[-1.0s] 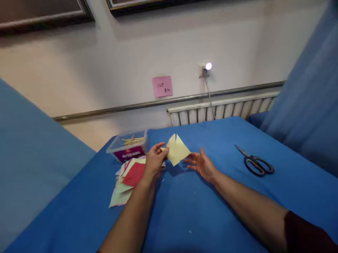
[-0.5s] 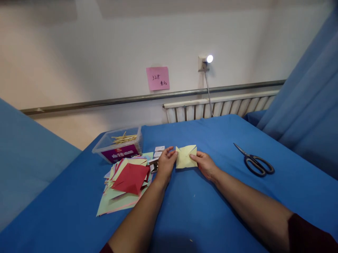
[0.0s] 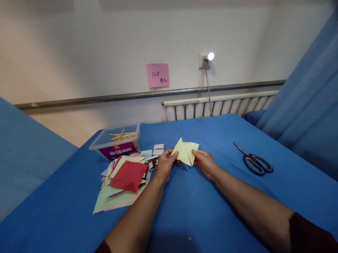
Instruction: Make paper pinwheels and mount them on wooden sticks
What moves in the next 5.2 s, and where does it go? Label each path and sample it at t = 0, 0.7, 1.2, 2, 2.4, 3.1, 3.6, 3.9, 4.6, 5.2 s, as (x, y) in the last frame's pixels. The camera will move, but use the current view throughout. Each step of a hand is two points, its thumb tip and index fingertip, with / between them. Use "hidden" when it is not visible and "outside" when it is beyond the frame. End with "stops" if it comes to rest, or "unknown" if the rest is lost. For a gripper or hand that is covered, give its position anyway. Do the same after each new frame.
left hand: (180, 152)/(177, 152) (177, 151)/(176, 156) (180, 153)/(180, 153) (178, 152)/(178, 149) (181, 153)/(179, 148) (182, 155)/(181, 151) (185, 155)/(182, 149) (186, 155)/(182, 150) (187, 162)/(182, 148) (187, 163)/(183, 148)
right hand: (192, 150)/(189, 154) (187, 157)/(186, 160) (186, 156)/(186, 160) (188, 161)/(185, 159) (186, 162)/(184, 161) (190, 156)/(190, 159) (189, 156)/(190, 160) (189, 156)/(190, 160) (190, 155)/(191, 147) (189, 163)/(189, 152)

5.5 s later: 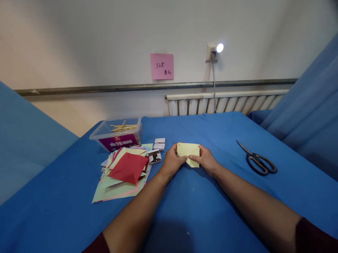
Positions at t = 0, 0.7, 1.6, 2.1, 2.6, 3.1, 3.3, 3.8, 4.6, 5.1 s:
yellow paper pinwheel: (189, 153) (188, 153) (189, 153) (190, 157) (192, 149) (190, 151) (188, 151) (182, 148) (184, 148) (185, 150)
left hand: (189, 158)/(184, 144) (190, 157)/(184, 145) (189, 158)/(185, 145) (186, 164)/(187, 145) (185, 149)/(181, 143) (190, 155)/(187, 155) (188, 154)/(184, 154) (182, 150)/(182, 145) (187, 152)/(182, 153) (189, 153)/(184, 155)
right hand: (189, 157)/(190, 149) (189, 156)/(190, 148) (189, 157)/(191, 148) (190, 160)/(190, 148) (194, 148)/(196, 144) (190, 151)/(193, 147) (192, 151)/(196, 143) (192, 161)/(185, 154) (192, 154)/(194, 156) (191, 156)/(194, 158)

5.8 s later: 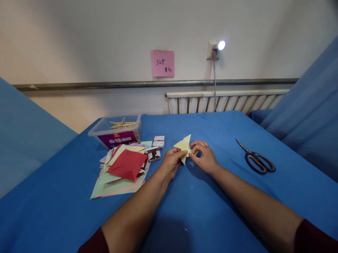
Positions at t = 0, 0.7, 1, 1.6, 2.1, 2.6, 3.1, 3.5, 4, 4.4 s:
yellow paper pinwheel: (185, 148) (190, 153) (190, 159) (191, 150) (190, 151) (182, 148) (183, 148) stops
left hand: (188, 152)/(183, 153) (189, 157)/(188, 156) (188, 162)/(186, 160) (189, 150)/(189, 149) (191, 153)/(191, 152) (182, 148)/(181, 143) (184, 150)/(184, 147) (184, 150)/(184, 146) (187, 152)/(186, 149) (188, 152)/(187, 149)
right hand: (190, 154)/(193, 156) (194, 146)/(194, 142) (189, 158)/(190, 150) (193, 148)/(197, 145) (191, 150)/(195, 145) (191, 159)/(186, 149) (187, 156)/(184, 153) (189, 154)/(187, 153) (191, 150)/(193, 153) (193, 151)/(195, 154)

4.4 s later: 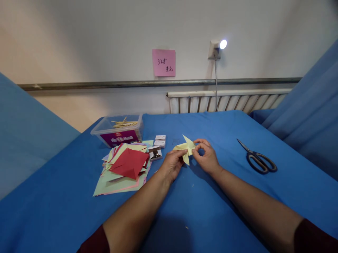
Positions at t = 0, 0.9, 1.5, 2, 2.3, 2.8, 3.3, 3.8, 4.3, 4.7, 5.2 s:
yellow paper pinwheel: (186, 149) (187, 149) (187, 150) (189, 151) (191, 159) (193, 150) (191, 151) (187, 150) (182, 147) (183, 147) (185, 149)
left hand: (189, 151)/(188, 148) (190, 151)/(189, 148) (191, 151)/(189, 149) (191, 154)/(190, 154) (192, 161)/(190, 161) (189, 150)/(187, 147) (193, 152)/(191, 147) (189, 151)/(188, 146) (182, 148)/(181, 143) (185, 149)/(184, 146) (188, 151)/(186, 147)
right hand: (194, 150)/(196, 153) (193, 152)/(195, 154) (193, 152)/(195, 154) (194, 146)/(196, 143) (190, 157)/(190, 149) (193, 147)/(196, 143) (192, 148)/(198, 145) (193, 147)/(196, 142) (191, 159)/(183, 156) (189, 154)/(187, 154) (189, 152)/(192, 155)

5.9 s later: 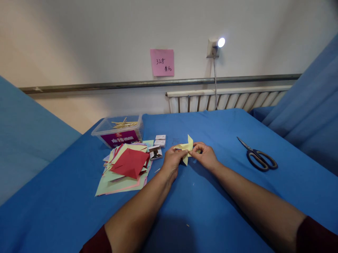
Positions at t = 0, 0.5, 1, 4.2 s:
right hand: (189, 151)/(193, 154) (189, 151)/(193, 155) (191, 148)/(193, 144) (165, 139)/(166, 141)

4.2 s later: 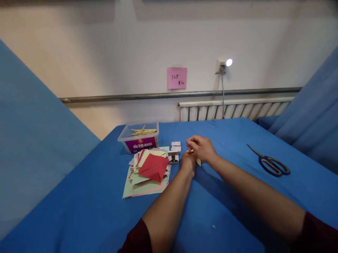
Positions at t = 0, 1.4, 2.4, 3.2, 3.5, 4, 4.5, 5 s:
small metal pin: hidden (198, 150) (195, 163) hidden hidden hidden hidden hidden
right hand: (187, 142)/(186, 145) (199, 151)/(198, 151) (200, 157)/(199, 157) (199, 160)/(198, 163) (199, 161)/(197, 164) (201, 160)/(197, 162) (201, 162)/(200, 164) (200, 161)/(200, 163)

